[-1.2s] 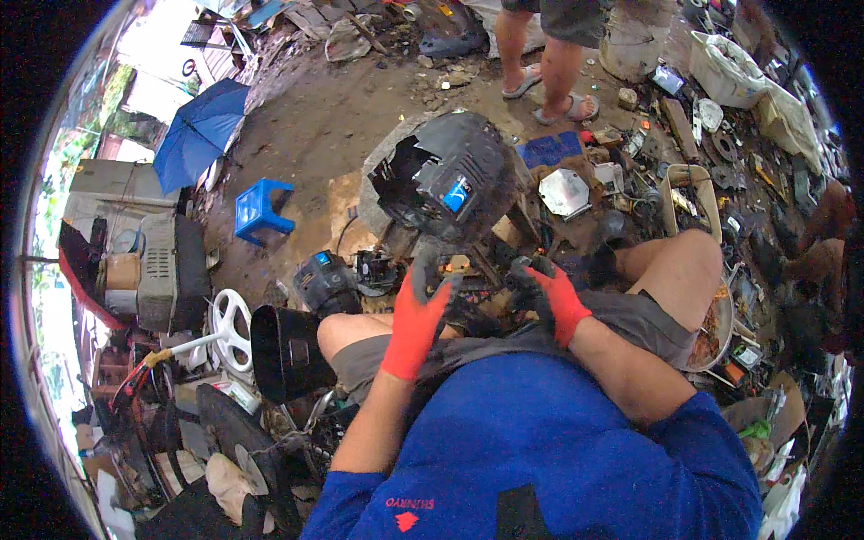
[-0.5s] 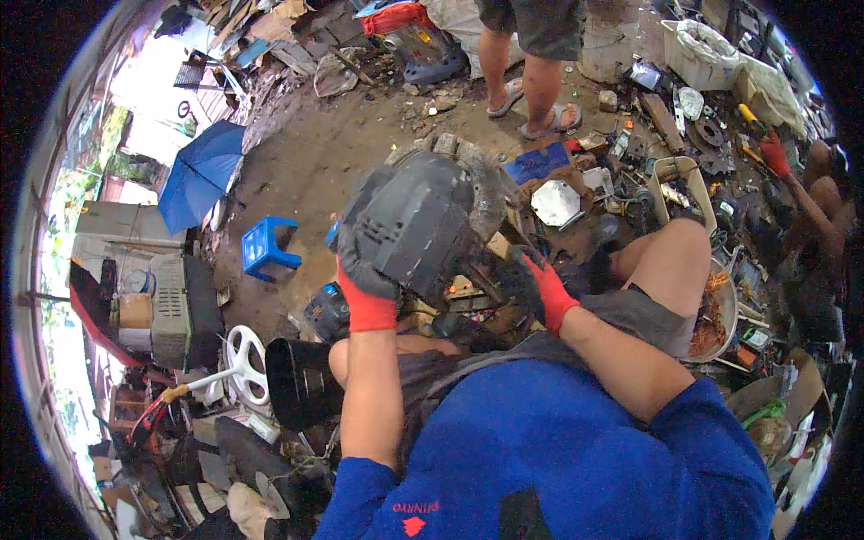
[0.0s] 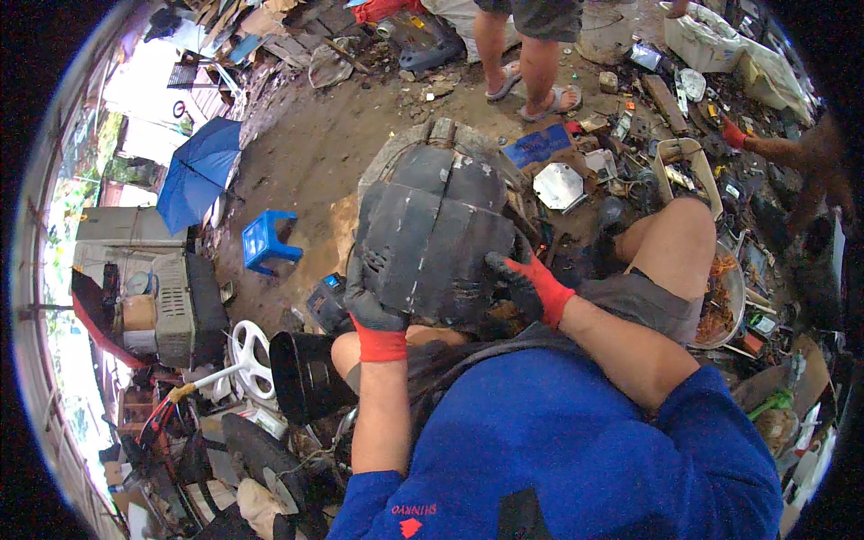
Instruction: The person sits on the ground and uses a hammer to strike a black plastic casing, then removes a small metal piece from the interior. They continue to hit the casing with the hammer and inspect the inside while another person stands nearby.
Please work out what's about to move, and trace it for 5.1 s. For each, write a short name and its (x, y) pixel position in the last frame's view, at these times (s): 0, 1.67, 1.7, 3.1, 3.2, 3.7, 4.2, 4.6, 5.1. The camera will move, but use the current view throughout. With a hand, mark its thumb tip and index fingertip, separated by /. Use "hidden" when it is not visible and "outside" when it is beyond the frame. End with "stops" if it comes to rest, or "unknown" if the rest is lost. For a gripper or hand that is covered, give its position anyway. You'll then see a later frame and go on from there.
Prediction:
black plastic casing: (432, 240) (435, 280) (435, 284) (421, 263) (425, 264) (451, 274) (458, 250) stops
left hand: (354, 264)/(370, 238) (345, 281)/(361, 260) (344, 281)/(361, 259) (413, 350)/(397, 331) (417, 351)/(400, 333) (444, 362)/(434, 340) (417, 296)/(380, 265) (407, 291)/(381, 263) (401, 285)/(378, 258)
right hand: (495, 258)/(489, 234) (504, 282)/(515, 219) (504, 282)/(515, 220) (522, 240)/(489, 242) (521, 249)/(491, 246) (514, 273)/(513, 247) (520, 265)/(528, 226) (511, 259)/(512, 231) (505, 265)/(506, 238)

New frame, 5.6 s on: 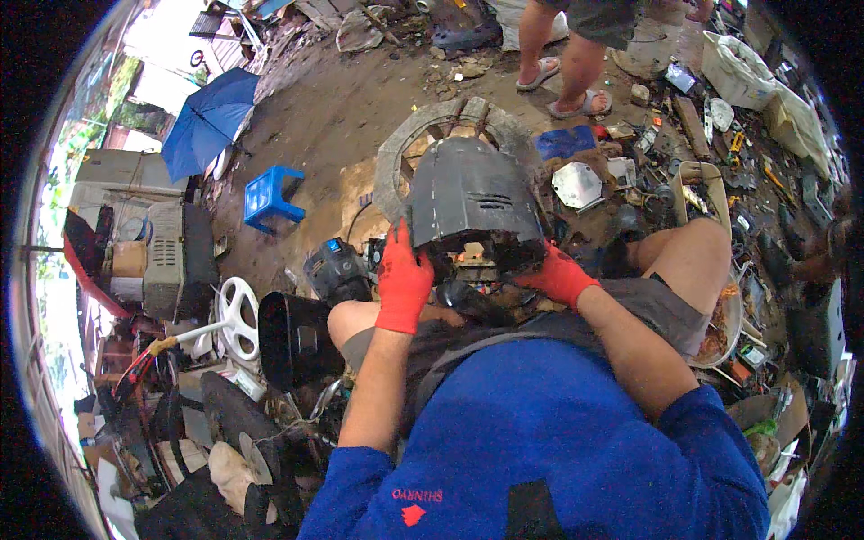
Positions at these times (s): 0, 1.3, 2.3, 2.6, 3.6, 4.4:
black plastic casing: (473, 205) (466, 203) (467, 186) (465, 187) (466, 179) (479, 172)
hammer: hidden hidden (560, 247) (560, 247) (563, 237) (574, 204)
left hand: (417, 257)/(396, 224) (410, 205)/(378, 182) (431, 159)/(406, 131) (430, 146)/(432, 120) (417, 146)/(409, 135) (436, 127)/(431, 123)
right hand: (521, 279)/(529, 239) (526, 243)/(528, 226) (493, 288)/(484, 280) (530, 298)/(537, 280) (552, 257)/(552, 264) (578, 270)/(587, 248)

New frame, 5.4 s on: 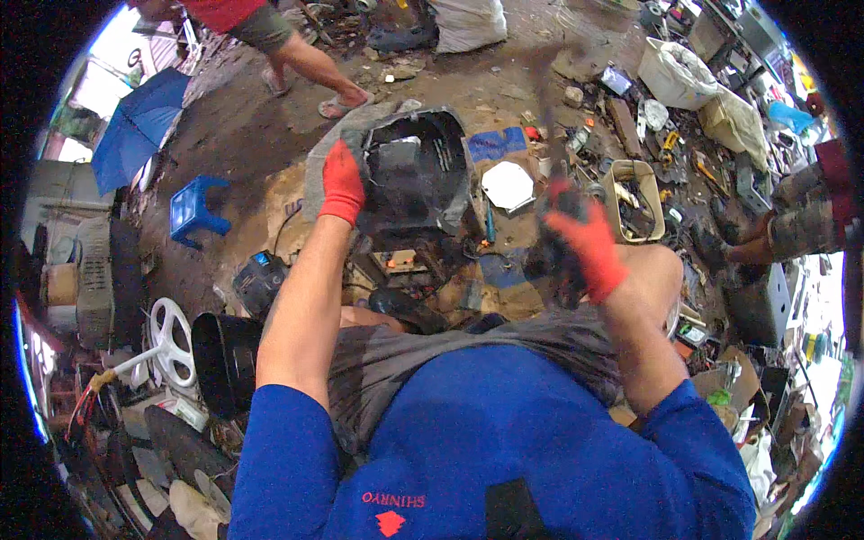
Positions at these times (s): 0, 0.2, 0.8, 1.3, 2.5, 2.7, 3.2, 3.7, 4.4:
black plastic casing: (409, 173) (416, 173) (413, 175) (418, 168) (407, 169) (410, 167) (415, 164) (426, 159) (398, 165)
hammer: (553, 155) (729, 108) (727, 94) (576, 155) (506, 188) (563, 129) (477, 218) (551, 180) (519, 169)
left hand: (352, 141)/(355, 135) (360, 133)/(364, 130) (354, 120)/(373, 121) (350, 120)/(373, 119) (360, 128)/(360, 118) (357, 129)/(355, 126) (363, 129)/(356, 124) (365, 125)/(359, 120) (340, 138)/(342, 126)
right hand: (551, 217)/(555, 197) (675, 149)/(653, 118) (678, 131)/(646, 113) (569, 197)/(563, 178) (510, 237)/(516, 223) (548, 219)/(557, 199) (493, 278)/(495, 252) (540, 236)/(554, 214) (516, 234)/(524, 224)

